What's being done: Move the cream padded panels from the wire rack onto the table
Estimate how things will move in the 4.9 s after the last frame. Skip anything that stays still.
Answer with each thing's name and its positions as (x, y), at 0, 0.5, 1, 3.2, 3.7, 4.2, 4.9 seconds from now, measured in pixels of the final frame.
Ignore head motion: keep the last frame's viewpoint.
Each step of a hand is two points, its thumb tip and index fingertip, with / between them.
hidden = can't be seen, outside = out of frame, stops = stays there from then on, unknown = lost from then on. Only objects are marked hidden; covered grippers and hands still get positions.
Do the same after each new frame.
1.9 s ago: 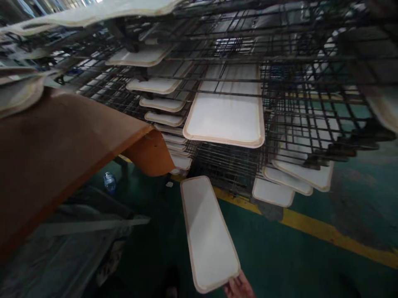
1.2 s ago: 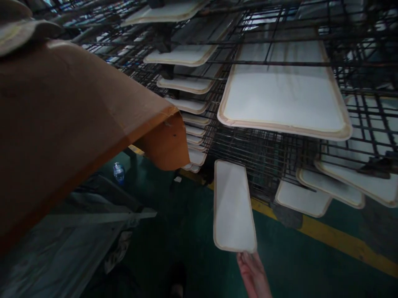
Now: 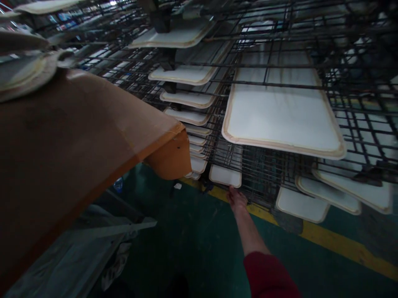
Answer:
cream padded panel: (226, 166) (235, 168) (235, 168) hidden hidden hidden hidden

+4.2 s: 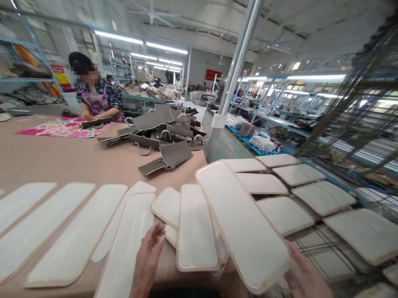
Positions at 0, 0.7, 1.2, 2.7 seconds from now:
cream padded panel: (266, 246) (208, 230) (198, 230) (182, 208)
cream padded panel: (283, 215) (283, 215) (283, 215) (211, 230)
left hand: (164, 237)/(160, 224) (198, 226)/(201, 223) (194, 231)/(195, 228) (186, 213)/(188, 204)

